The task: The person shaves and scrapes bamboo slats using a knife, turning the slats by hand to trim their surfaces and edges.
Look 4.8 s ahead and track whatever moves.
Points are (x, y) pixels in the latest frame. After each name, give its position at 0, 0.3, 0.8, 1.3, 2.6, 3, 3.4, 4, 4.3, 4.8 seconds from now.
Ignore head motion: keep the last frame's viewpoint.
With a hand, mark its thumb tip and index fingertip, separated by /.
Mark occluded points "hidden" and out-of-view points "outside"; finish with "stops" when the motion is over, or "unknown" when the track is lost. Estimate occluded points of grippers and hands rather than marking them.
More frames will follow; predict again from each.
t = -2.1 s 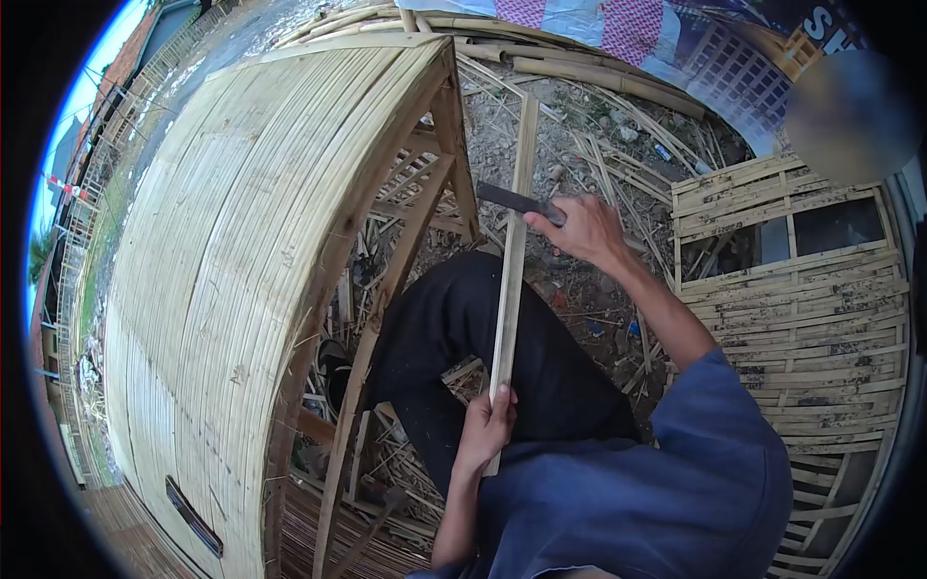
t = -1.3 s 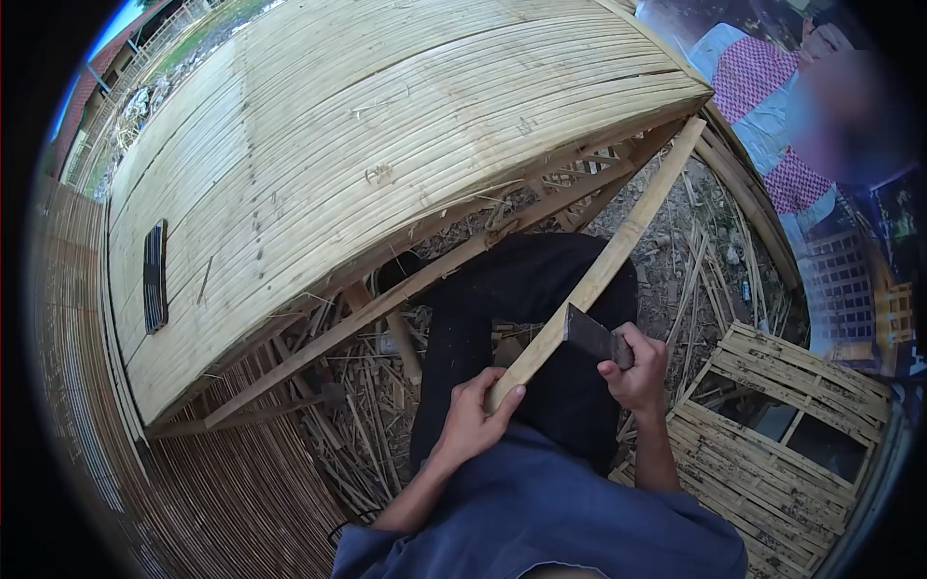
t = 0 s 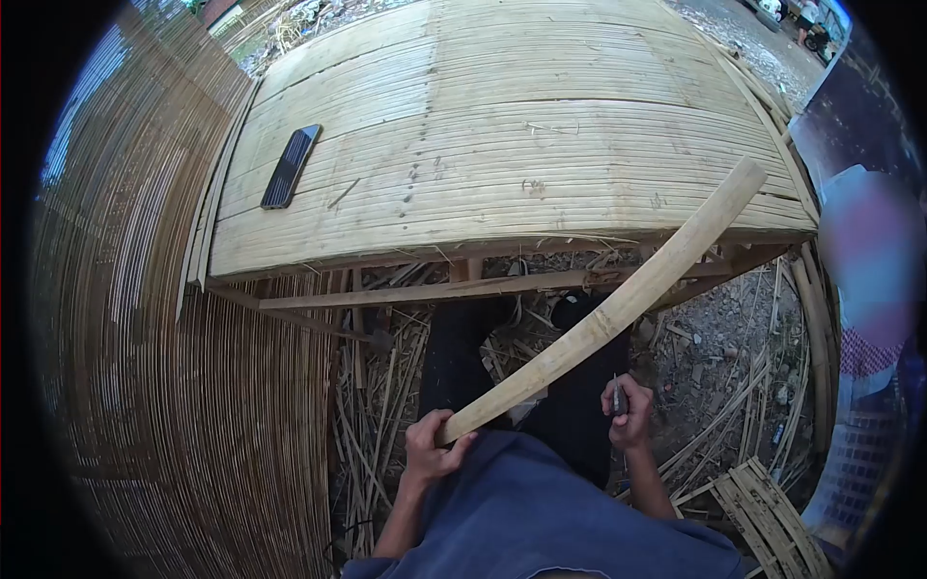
long bamboo slat: (616, 314) (443, 191) (426, 185) (434, 199) (443, 208) (445, 209) (441, 211) stops
broad-bladed metal knife: (618, 397) (569, 362) (477, 348) (448, 343) (446, 359) (443, 356) (442, 370) (445, 362) (448, 354) (438, 355)
left hand: (476, 433)/(455, 415) (438, 368)/(440, 348) (416, 335)/(436, 324) (399, 344)/(418, 368) (417, 361)/(432, 370) (412, 358)/(429, 372) (416, 357)/(430, 361) (407, 345)/(428, 351) (407, 345)/(428, 353) (407, 344)/(425, 345)
right hand: (616, 420)/(607, 395) (565, 403)/(575, 372) (459, 372)/(499, 350) (432, 364)/(473, 342) (421, 380)/(472, 354) (421, 379)/(466, 350) (425, 394)/(469, 363) (427, 384)/(473, 353) (431, 367)/(477, 341) (420, 375)/(466, 346)

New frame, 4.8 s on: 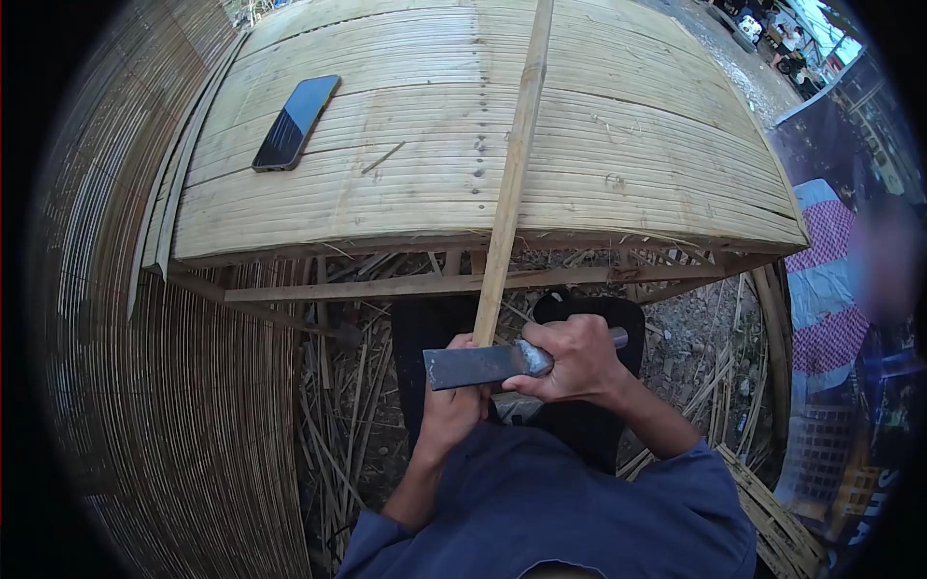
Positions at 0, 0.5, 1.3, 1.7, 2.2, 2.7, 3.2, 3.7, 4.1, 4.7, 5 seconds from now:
broad-bladed metal knife: (516, 359) (517, 343) (510, 342) (515, 332) (525, 322) (523, 341) (522, 362) (517, 339) (523, 336) (510, 347) (516, 354)
left hand: (472, 348)/(489, 347) (469, 349)/(485, 368) (478, 343)/(499, 347) (485, 361)/(510, 362) (484, 358)/(506, 368) (484, 354)/(496, 359) (478, 356)/(496, 374) (472, 350)/(493, 382) (469, 345)/(493, 376) (465, 330)/(489, 371) (474, 339)/(503, 376)
right hand: (501, 384)/(543, 347) (501, 371)/(544, 336) (505, 364)/(506, 322) (522, 357)/(523, 333) (523, 351)/(532, 342) (495, 369)/(531, 331) (495, 388)/(530, 353) (488, 373)/(525, 338) (489, 369)/(526, 327) (481, 385)/(516, 340) (487, 385)/(525, 336)

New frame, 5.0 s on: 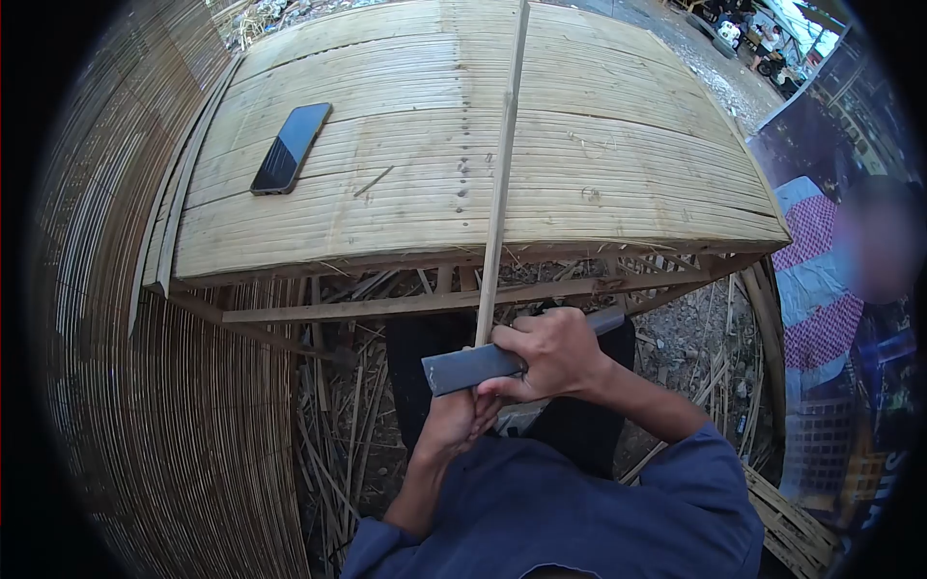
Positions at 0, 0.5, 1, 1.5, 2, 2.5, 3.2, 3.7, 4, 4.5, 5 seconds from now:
long bamboo slat: (498, 203) (504, 198) (513, 203) (516, 198) (515, 204) (521, 203) (529, 201) (547, 179) (552, 172) (581, 184) (594, 192)
broad-bladed metal knife: (504, 360) (512, 353) (523, 333) (518, 349) (524, 340) (522, 340) (535, 353) (565, 310) (561, 332) (577, 331) (585, 328)
left hand: (464, 348)/(493, 382) (467, 352)/(493, 386) (484, 354)/(500, 387) (485, 342)/(504, 368) (479, 340)/(501, 385) (482, 350)/(506, 368) (491, 357)/(490, 368) (502, 351)/(508, 375) (497, 339)/(504, 353) (524, 340)/(528, 354) (535, 344)/(542, 362)
right hand: (478, 390)/(512, 343) (487, 376)/(522, 338) (494, 375)/(527, 333) (491, 383)/(519, 336) (499, 378)/(529, 335) (499, 375)/(534, 334) (513, 378)/(541, 343) (536, 351)/(561, 324) (540, 354)/(558, 322) (555, 351)/(577, 321) (564, 350)/(592, 326)

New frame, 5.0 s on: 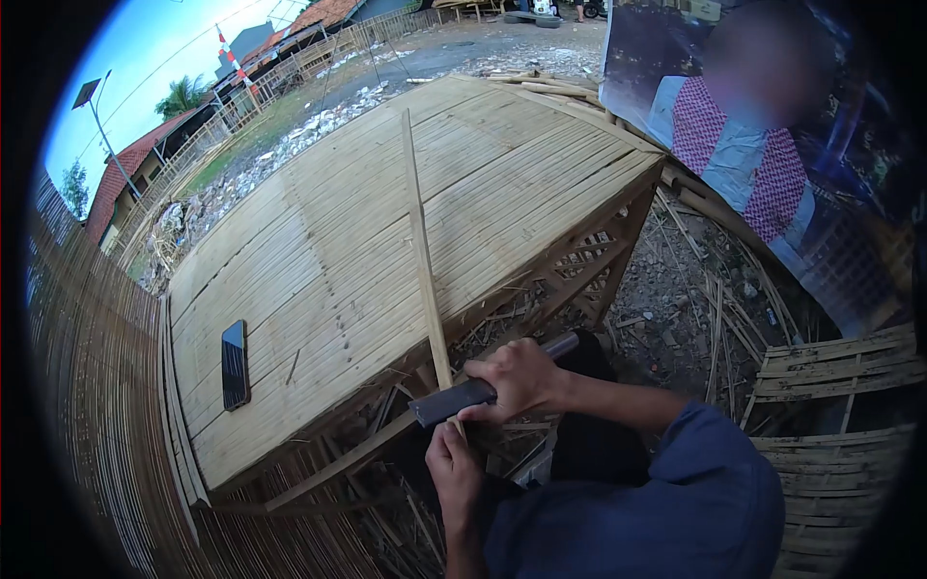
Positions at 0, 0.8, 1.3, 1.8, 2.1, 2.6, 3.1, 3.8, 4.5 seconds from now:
long bamboo slat: (426, 284) (435, 286) (463, 296) (408, 271) (312, 232) (169, 121) (196, 164) (106, 342) (125, 241)
broad-bladed metal knife: (479, 391) (485, 342) (530, 370) (555, 419) (548, 420) (570, 396) (582, 377) (492, 320) (339, 304)
left hand: (449, 424)/(472, 431) (456, 433)/(477, 451) (467, 448)/(487, 467) (473, 446)/(466, 458) (422, 429)/(433, 425) (295, 253)/(323, 273) (275, 207)/(312, 224) (96, 336)/(152, 282) (142, 235)/(211, 271)
right hand: (464, 419)/(493, 383) (464, 360)/(499, 343) (513, 367)/(518, 386) (550, 440)/(557, 425) (553, 441)/(560, 426) (563, 421)/(569, 412) (582, 411)/(583, 391) (520, 379)/(513, 347) (384, 379)/(381, 333)

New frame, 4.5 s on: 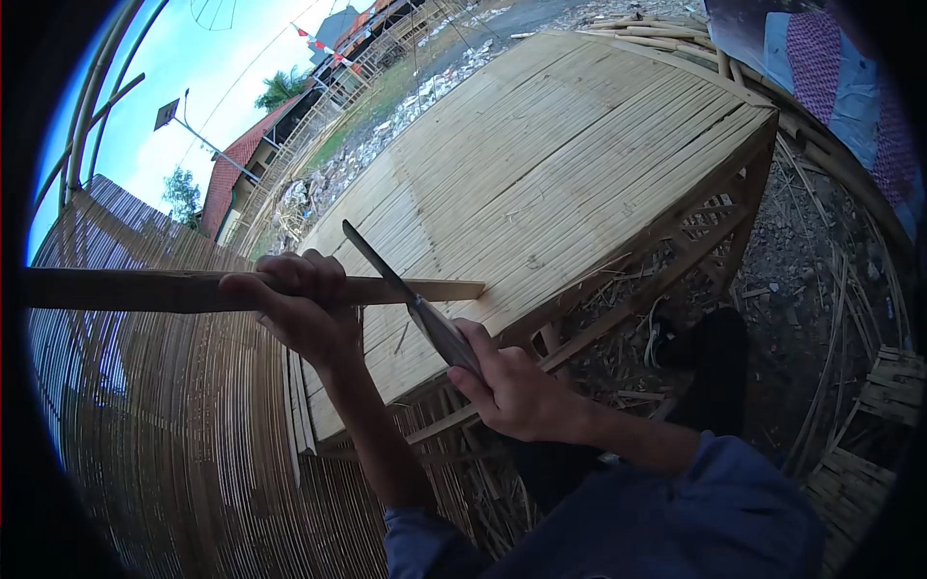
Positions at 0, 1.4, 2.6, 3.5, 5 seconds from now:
long bamboo slat: (210, 291) (262, 378) (269, 425) (357, 428) (234, 399)
broad-bladed metal knife: (416, 303) (462, 334) (470, 320) (485, 317) (511, 369)
left hand: (223, 284)/(289, 295) (234, 392)/(308, 371) (255, 433)/(317, 397) (297, 504)/(342, 456) (195, 420)/(217, 384)
right hand: (454, 372)/(458, 326) (482, 387)/(494, 348) (501, 381)/(519, 356) (513, 369)/(530, 354) (523, 398)/(530, 371)

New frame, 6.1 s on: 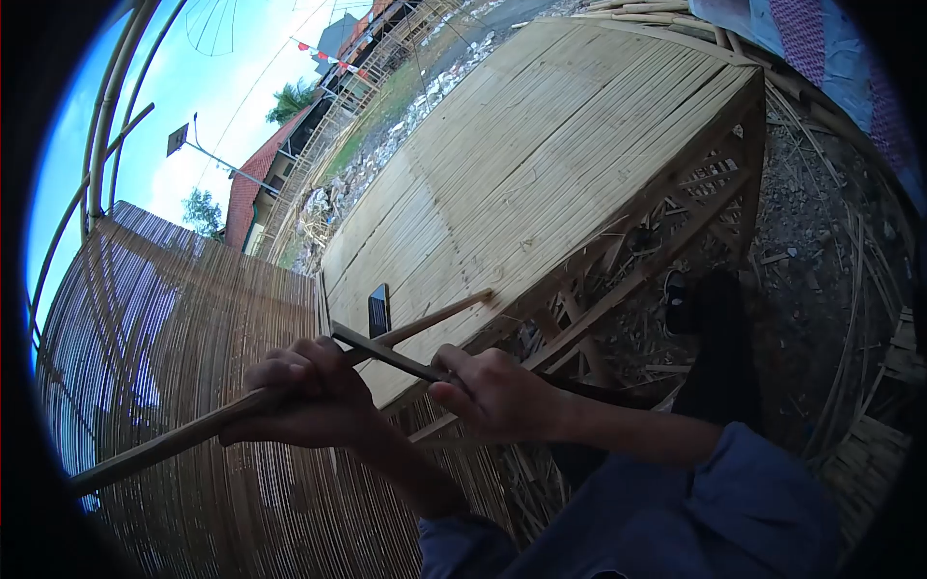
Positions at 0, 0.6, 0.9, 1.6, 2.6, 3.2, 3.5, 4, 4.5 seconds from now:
long bamboo slat: (253, 405) (329, 468) (362, 471) (359, 430) (414, 425) stops
broad-bladed metal knife: (427, 373) (442, 385) (462, 367) (445, 361) (470, 368) (469, 371) (474, 361) (474, 391) (476, 349)
left hand: (221, 441)/(294, 373) (293, 524)/(348, 443) (329, 549)/(370, 473) (305, 528)/(337, 470) (362, 531)/(395, 474) (353, 530)/(379, 470) (355, 536)/(380, 472) (355, 536)/(384, 477) (364, 538)/(386, 476)
right hand: (430, 388)/(453, 381) (436, 400)/(466, 399) (465, 381)/(487, 381) (447, 370)/(473, 371) (464, 380)/(500, 379) (467, 383)/(500, 382) (463, 377)/(502, 375) (471, 402)/(506, 396) (476, 368)/(513, 361)

